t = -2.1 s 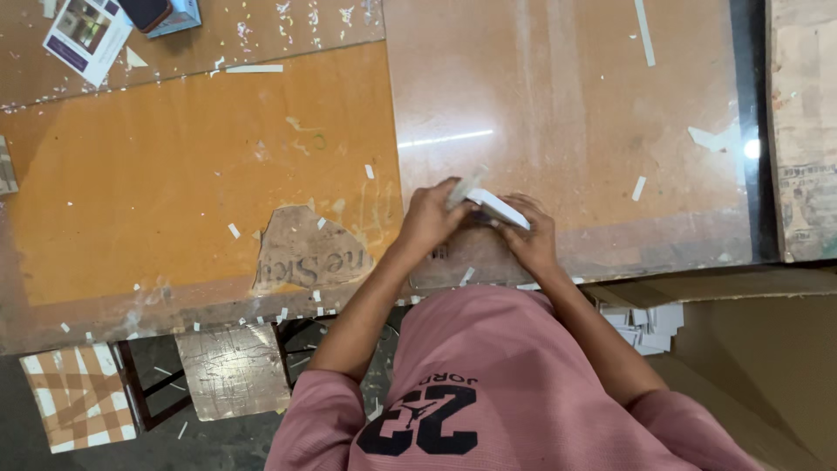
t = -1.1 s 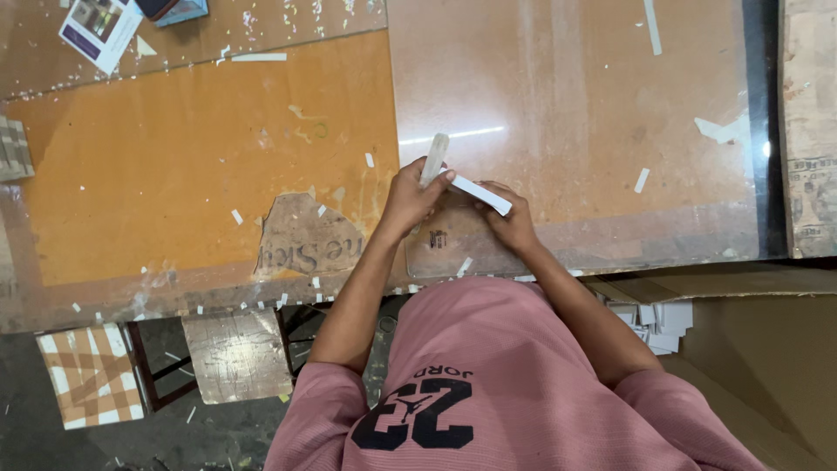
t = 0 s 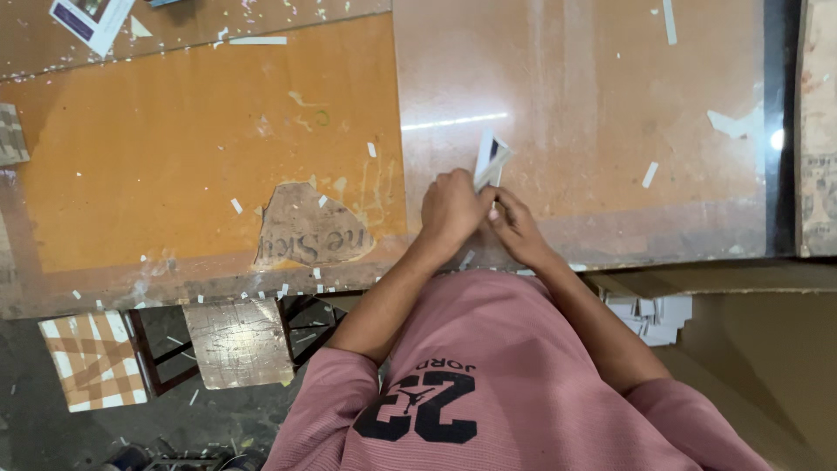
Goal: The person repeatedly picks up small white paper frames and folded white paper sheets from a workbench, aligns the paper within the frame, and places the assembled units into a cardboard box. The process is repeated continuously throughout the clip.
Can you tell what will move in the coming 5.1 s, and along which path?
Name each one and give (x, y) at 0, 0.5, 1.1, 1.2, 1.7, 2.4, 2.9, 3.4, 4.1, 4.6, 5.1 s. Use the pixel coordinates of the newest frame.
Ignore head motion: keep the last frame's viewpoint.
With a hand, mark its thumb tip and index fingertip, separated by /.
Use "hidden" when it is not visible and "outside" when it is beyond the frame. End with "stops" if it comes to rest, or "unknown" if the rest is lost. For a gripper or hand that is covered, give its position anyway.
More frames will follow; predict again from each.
flat pale creasing stick: (481, 179) (511, 191) (504, 196) (512, 201) (482, 163) (462, 184) (470, 159) (464, 178) (466, 181) (464, 177) (468, 148)
white paper-covered box frame: (493, 164) (477, 177) (492, 167) (495, 163) (483, 188) (481, 171) (481, 191) (473, 193) (480, 199) (493, 178) (486, 188)
left hand: (490, 192)/(470, 197) (479, 204)/(505, 171) (478, 211)/(488, 184) (482, 215)/(489, 187) (458, 184)/(474, 151) (452, 200)/(458, 177) (446, 170)/(464, 150) (470, 196)/(458, 147) (477, 187)/(465, 143) (466, 190)/(465, 149) (443, 164)/(465, 131)
right hand: (489, 209)/(493, 184) (503, 206)/(479, 198) (493, 203)/(489, 181) (501, 199)/(494, 183) (481, 208)/(487, 209) (473, 219)/(477, 210) (478, 230)/(481, 224) (470, 239)/(480, 221) (509, 226)/(484, 190) (480, 219)/(488, 171) (483, 225)/(482, 173)

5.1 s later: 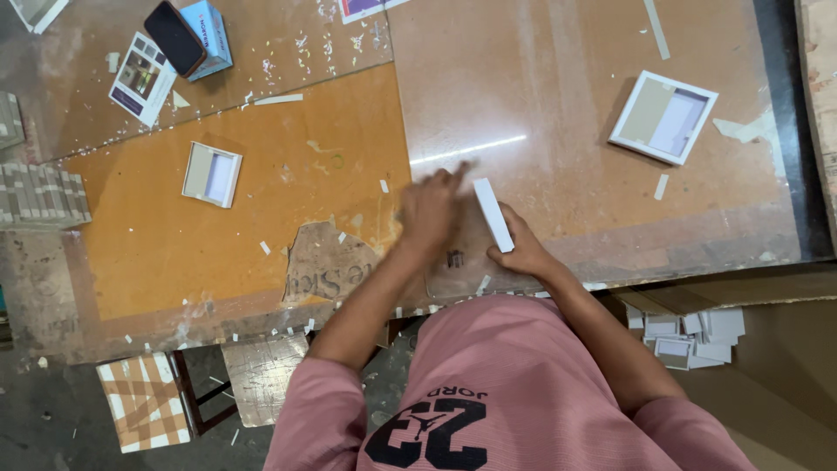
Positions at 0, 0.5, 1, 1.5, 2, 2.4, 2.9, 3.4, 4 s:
flat pale creasing stick: (456, 181) (441, 190) (422, 197) stops
white paper-covered box frame: (493, 215) (509, 208) (505, 208) (510, 207) (510, 205) (508, 203) (509, 197) (503, 193) (503, 193)
left hand: (446, 195)/(464, 163) (441, 190)/(439, 184) (466, 191)/(472, 180) (465, 219)/(471, 202) (479, 233)/(479, 233) (476, 204)/(472, 207) (467, 215)/(463, 213) (448, 179)/(452, 182) (478, 207)/(471, 217)
right hand: (493, 250)/(488, 200) (472, 253)/(490, 217) (490, 237)/(484, 215) (496, 233)/(487, 216) (493, 230)/(488, 212) (492, 228)/(486, 209) (497, 201)/(501, 187) (494, 192)/(501, 198) (493, 187)/(504, 192)

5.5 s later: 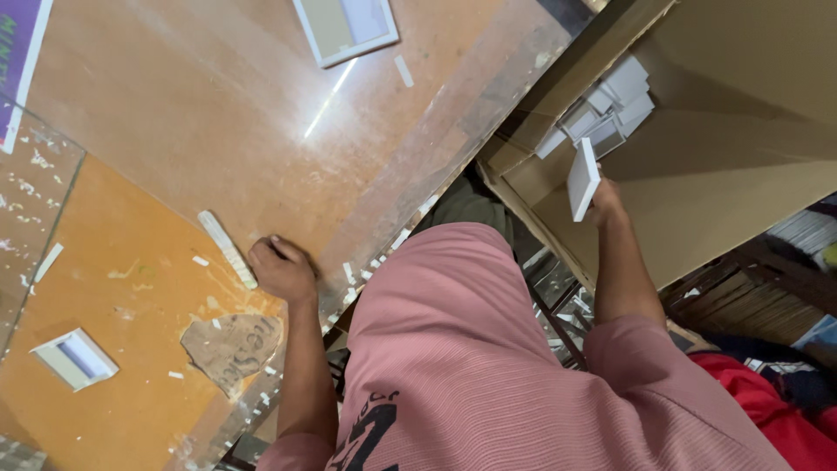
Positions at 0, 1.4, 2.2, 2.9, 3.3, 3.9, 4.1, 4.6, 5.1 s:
flat pale creasing stick: (228, 249) (289, 177) (325, 177) (298, 245) (301, 244) (278, 168) (251, 182) (260, 186) (281, 247)
white paper-covered box frame: (583, 179) (307, 172) (303, 171) (612, 135) hidden hidden hidden hidden hidden
white paper-covered box frame: (345, 16) (345, 16) (345, 16) (345, 16) outside (316, 151) (332, 136) (331, 135) (325, 145)
left hand: (274, 236)/(272, 240) (292, 207)/(284, 179) (322, 195)/(320, 176) (296, 260)/(290, 242) (299, 261)/(291, 245) (298, 190)/(274, 176) (264, 202)/(244, 181) (266, 205)/(257, 181) (295, 267)/(278, 245)
right hand: (594, 154)/(574, 161) (349, 195)/(287, 118) (354, 195)/(286, 131) (579, 151)/(658, 112) (364, 13)/outside (318, 139)/(321, 146) (323, 129)/(327, 143) (324, 130)/(328, 141) (318, 126)/(330, 151)

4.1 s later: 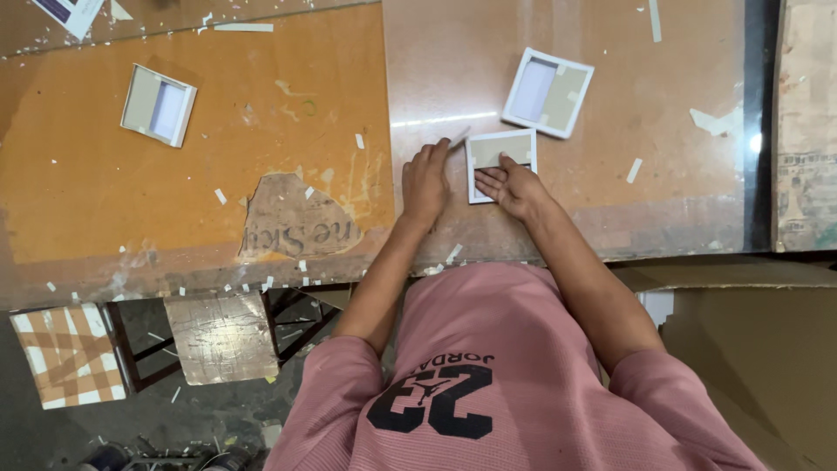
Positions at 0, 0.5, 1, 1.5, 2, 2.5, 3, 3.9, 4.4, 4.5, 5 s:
flat pale creasing stick: (452, 143) (452, 150) (433, 202) (483, 200) (475, 183) (479, 164) (464, 179) (465, 168) (434, 119) (442, 148) (476, 208)
white paper-covered box frame: (502, 165) (502, 164) (509, 167) (505, 184) (497, 185) (500, 189) (492, 189) (476, 178) (466, 180) (474, 174) (484, 179)
left hand: (442, 162)/(448, 137) (439, 165)/(453, 145) (421, 224)/(437, 199) (471, 212)/(500, 190) (448, 192)/(475, 168) (458, 181)/(483, 155) (451, 197)/(472, 172) (448, 181)/(475, 160) (420, 135)/(433, 105) (434, 164)/(449, 139) (450, 215)/(482, 199)
right hand: (503, 156)/(487, 165) (502, 156)/(489, 165) (519, 152)/(500, 173) (510, 168)/(495, 171) (520, 167)/(490, 177) (502, 174)/(487, 184) (501, 171)/(484, 184) (470, 223)/(470, 189) (474, 219)/(466, 194) (471, 231)/(465, 207) (472, 227)/(469, 215)

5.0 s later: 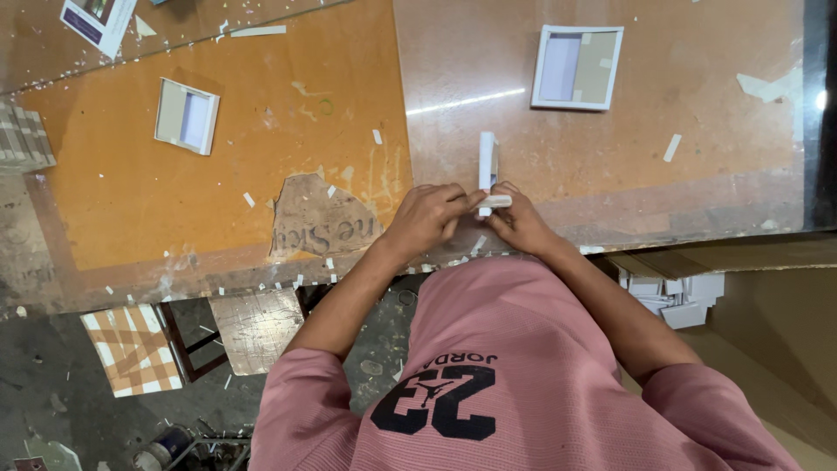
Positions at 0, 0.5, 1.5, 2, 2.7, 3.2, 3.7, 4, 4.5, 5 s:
flat pale creasing stick: (481, 201) (484, 186) (464, 238) (493, 173) (426, 216) (420, 215) (490, 130) (484, 235) (491, 147) (502, 210)
white paper-covered box frame: (488, 171) (490, 174) (498, 184) (497, 179) (751, 302) hidden hidden hidden hidden hidden
white paper-covered box frame: (577, 68) (577, 68) (577, 68) (577, 68) (577, 68) (566, 79) (505, 172) (509, 175) (520, 176) (491, 181)
left hand: (456, 210)/(486, 193) (469, 192)/(497, 181) (469, 236)/(475, 227) (510, 185)/(518, 178) (429, 227)/(443, 213) (426, 222)/(433, 207) (470, 159)/(495, 122) (474, 232)/(497, 222) (469, 162)/(492, 136) (486, 219)/(504, 199)
right hand: (483, 218)/(480, 206) (492, 220)/(489, 207) (504, 224)/(533, 150) (513, 224)/(535, 135) (682, 315)/(793, 315) (510, 93)/(542, 65) (551, 149)/(501, 142) (574, 144)/(495, 144) (505, 215)/(512, 179) (493, 221)/(490, 194)

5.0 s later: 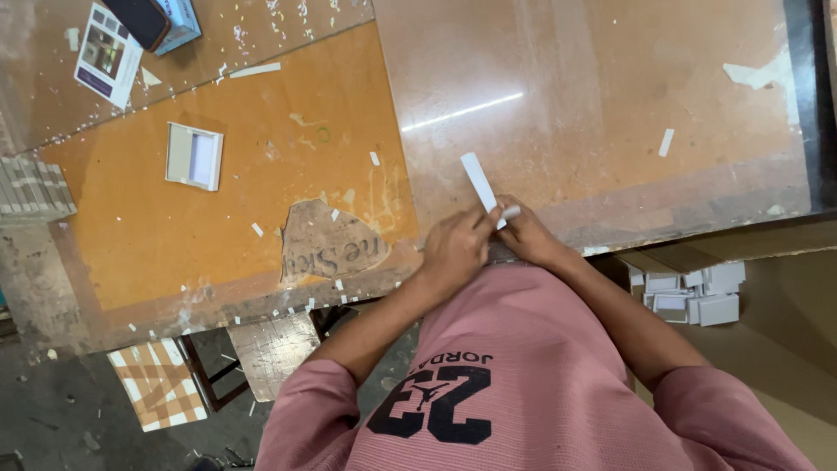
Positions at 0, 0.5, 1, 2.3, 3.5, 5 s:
flat pale creasing stick: (496, 217) (445, 187) (465, 219) (486, 254) (447, 186) (474, 225)
white paper-covered box frame: (483, 190) (467, 191) (472, 200) (520, 189) (503, 153) (526, 151)
left hand: (481, 228)/(496, 206) (465, 202)/(453, 165) (470, 220)/(470, 186) (471, 246)/(490, 248) (456, 192)/(450, 180) (470, 240)/(478, 224)
right hand: (491, 229)/(486, 203) (481, 239)/(475, 215) (482, 189)/(472, 187) (512, 186)/(510, 195) (503, 139)/(505, 130) (549, 141)/(532, 139)

